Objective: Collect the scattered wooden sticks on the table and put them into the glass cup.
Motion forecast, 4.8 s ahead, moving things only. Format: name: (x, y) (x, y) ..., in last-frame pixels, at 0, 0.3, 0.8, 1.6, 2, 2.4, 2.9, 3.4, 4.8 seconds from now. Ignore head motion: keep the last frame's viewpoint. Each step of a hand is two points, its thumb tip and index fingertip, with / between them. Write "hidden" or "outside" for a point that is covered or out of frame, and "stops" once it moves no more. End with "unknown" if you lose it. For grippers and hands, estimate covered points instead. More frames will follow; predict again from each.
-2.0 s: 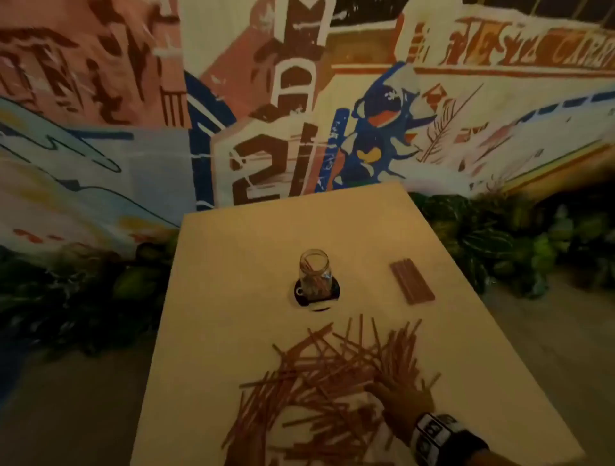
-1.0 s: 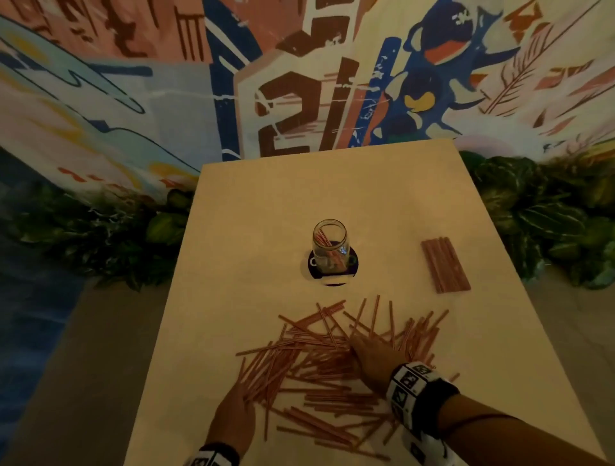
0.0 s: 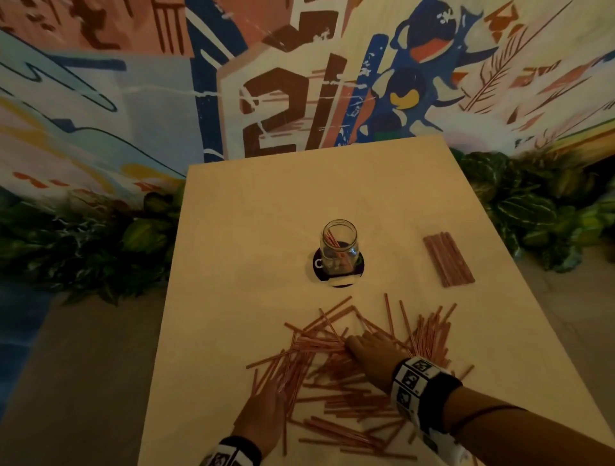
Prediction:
bundle of red-brown wooden sticks: hidden hidden (339, 351) (336, 348) (370, 348) (364, 328) (337, 312) (338, 315) (360, 303)
loose red-brown wooden sticks: (351, 375) (347, 382) (379, 361) (388, 361) stops
left hand: (282, 385)/(283, 375) (278, 357)/(290, 368) (312, 348)/(282, 339) (298, 346)/(295, 356) (293, 326)/(297, 336) (296, 302)/(308, 314) (337, 293)/(351, 309) (337, 296)/(360, 306) (333, 298)/(361, 297)
right hand: (352, 347)/(347, 346) (340, 346)/(340, 347) (365, 353)/(369, 345) (374, 354)/(378, 353) (380, 358)/(385, 370) (371, 341)/(378, 359) (334, 325)/(330, 325) (334, 330)/(327, 302) (332, 296)/(336, 278)

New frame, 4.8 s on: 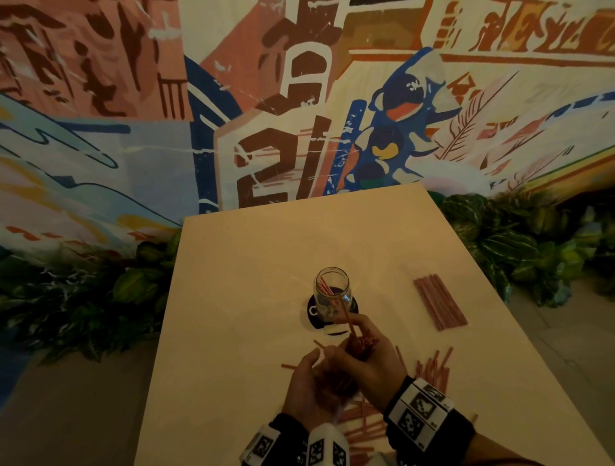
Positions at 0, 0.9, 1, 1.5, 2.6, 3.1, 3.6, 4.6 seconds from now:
bundle of red-brown wooden sticks: (356, 354) (352, 350) (354, 347) (358, 349) hidden hidden (333, 299) (333, 299)
loose red-brown wooden sticks: (380, 413) (380, 413) (380, 413) (380, 413) (380, 413) hidden hidden (366, 409)
left hand: (328, 348)/(356, 347) (342, 349)/(369, 352) (343, 354)/(371, 355) (341, 357)/(360, 365) unknown
right hand: (327, 348)/(330, 329) (330, 339)/(325, 348) (332, 331)/(329, 347) (335, 331)/(336, 337) unknown

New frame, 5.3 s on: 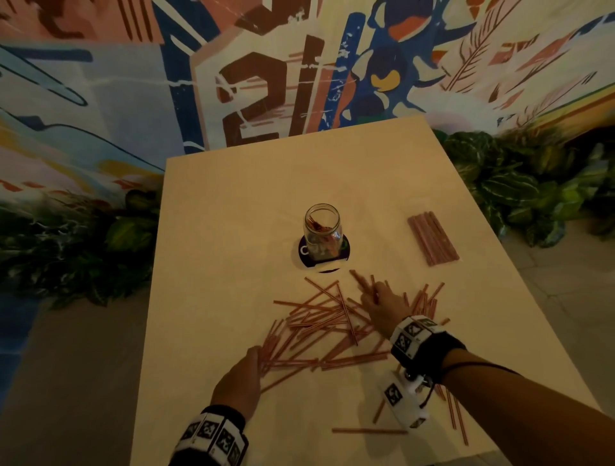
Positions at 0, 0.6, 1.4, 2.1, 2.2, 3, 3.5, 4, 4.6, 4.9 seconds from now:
bundle of red-brown wooden sticks: hidden (319, 317) (318, 276) (320, 288) (306, 288) (287, 299) (296, 293) (308, 265) (300, 287) (298, 280)
loose red-brown wooden sticks: (346, 336) (349, 333) (357, 330) stops
left hand: (262, 358)/(262, 351) (234, 363)/(238, 372) (262, 313)/(269, 319) (281, 297)/(294, 306) (281, 297)/(298, 298) (286, 298)/(303, 291) (270, 286)/(296, 281) (251, 249)/(275, 240) (300, 239)/(315, 222) (253, 232)/(273, 217)
right hand: (361, 294)/(364, 299) (330, 328)/(319, 315) (298, 278)/(306, 286) (298, 276)/(304, 290) (284, 289)/(295, 300) (287, 319)/(289, 324) (291, 305)/(282, 305) (286, 273)/(292, 285) (281, 301)/(291, 311) (281, 290)/(293, 300)

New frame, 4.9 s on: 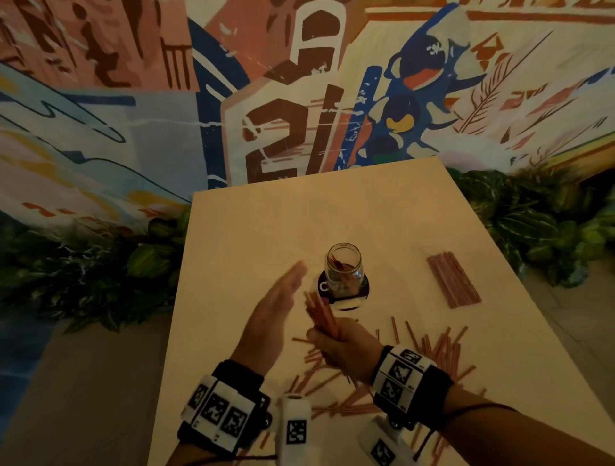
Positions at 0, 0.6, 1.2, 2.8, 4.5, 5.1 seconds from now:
bundle of red-brown wooden sticks: (325, 322) (346, 296) (349, 324) (350, 318) hidden hidden
loose red-brown wooden sticks: (382, 379) (382, 379) (382, 379) (382, 379) (378, 367) (356, 363)
left hand: (288, 277)/(304, 260) (309, 327)/(352, 338) (327, 333)/(352, 333) (335, 320)/(354, 316) (326, 401)/(332, 398) (325, 394)/(326, 382)
right hand: (307, 332)/(320, 344) (315, 298)/(318, 316) (311, 316)/(316, 327) (311, 319)/(316, 305) (367, 296)/(380, 254) (409, 387)/(414, 347)

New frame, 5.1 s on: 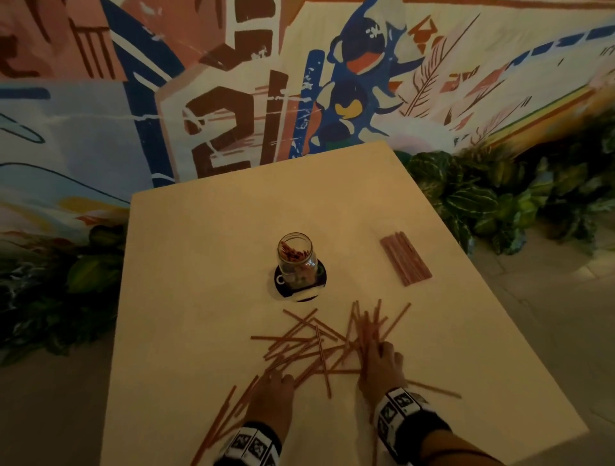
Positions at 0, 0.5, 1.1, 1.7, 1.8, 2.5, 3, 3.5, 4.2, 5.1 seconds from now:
bundle of red-brown wooden sticks: (368, 341) (346, 348) (343, 339) (370, 342) (370, 339) (303, 337) (308, 340) (317, 327) (301, 361) (288, 345)
loose red-brown wooden sticks: (312, 354) (303, 352) (297, 349) (296, 355) (279, 325) stops
left hand: (287, 389)/(289, 376) (285, 391)/(285, 383) (276, 384)/(271, 363) (242, 395)/(227, 401) (231, 400)/(216, 410) (245, 406)/(242, 405) (246, 438)/(236, 427) (229, 403)/(233, 416) (269, 338)/(280, 352) (299, 348)/(296, 353)
right hand: (369, 368)/(371, 329) (367, 371)/(363, 360) (357, 343)/(361, 332) (377, 340)/(383, 342) (375, 337)/(382, 339) (318, 340)/(318, 333) (323, 345)/(325, 340) (322, 342)/(326, 335) (316, 377)/(317, 372) (297, 371)/(292, 378)

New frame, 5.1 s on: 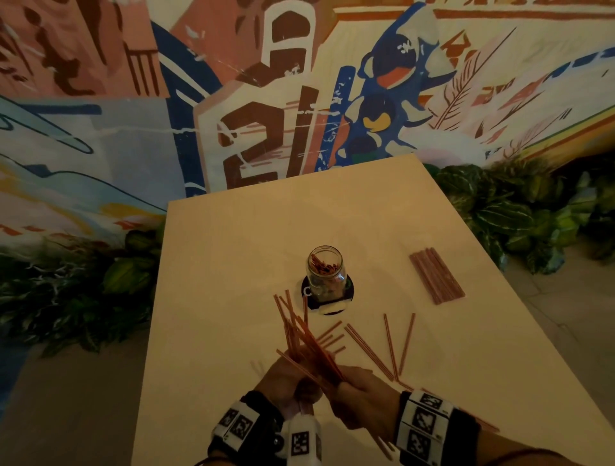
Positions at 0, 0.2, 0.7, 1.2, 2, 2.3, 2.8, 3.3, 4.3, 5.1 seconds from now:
bundle of red-brown wooden sticks: (319, 360) (323, 359) (328, 338) (346, 340) (307, 351) (301, 356) (311, 366) (350, 342) (342, 306) (339, 325)
left hand: (329, 363)/(328, 369) (317, 359)/(317, 361) (331, 346)/(338, 361) (309, 351)/(322, 366) (323, 347)/(336, 343) (303, 340)/(335, 343) (279, 320)/(280, 328) (331, 356)/(336, 364) (326, 342)/(353, 343) (315, 269)/(333, 248)
right hand: (328, 387)/(324, 394) (332, 384)/(332, 392) (323, 341)/(325, 348) (332, 336)/(333, 358) (314, 375)/(311, 376) (309, 379)/(299, 348) (321, 389)/(331, 390) (342, 346)/(339, 351) (313, 330)/(316, 332) (320, 358)/(323, 351)

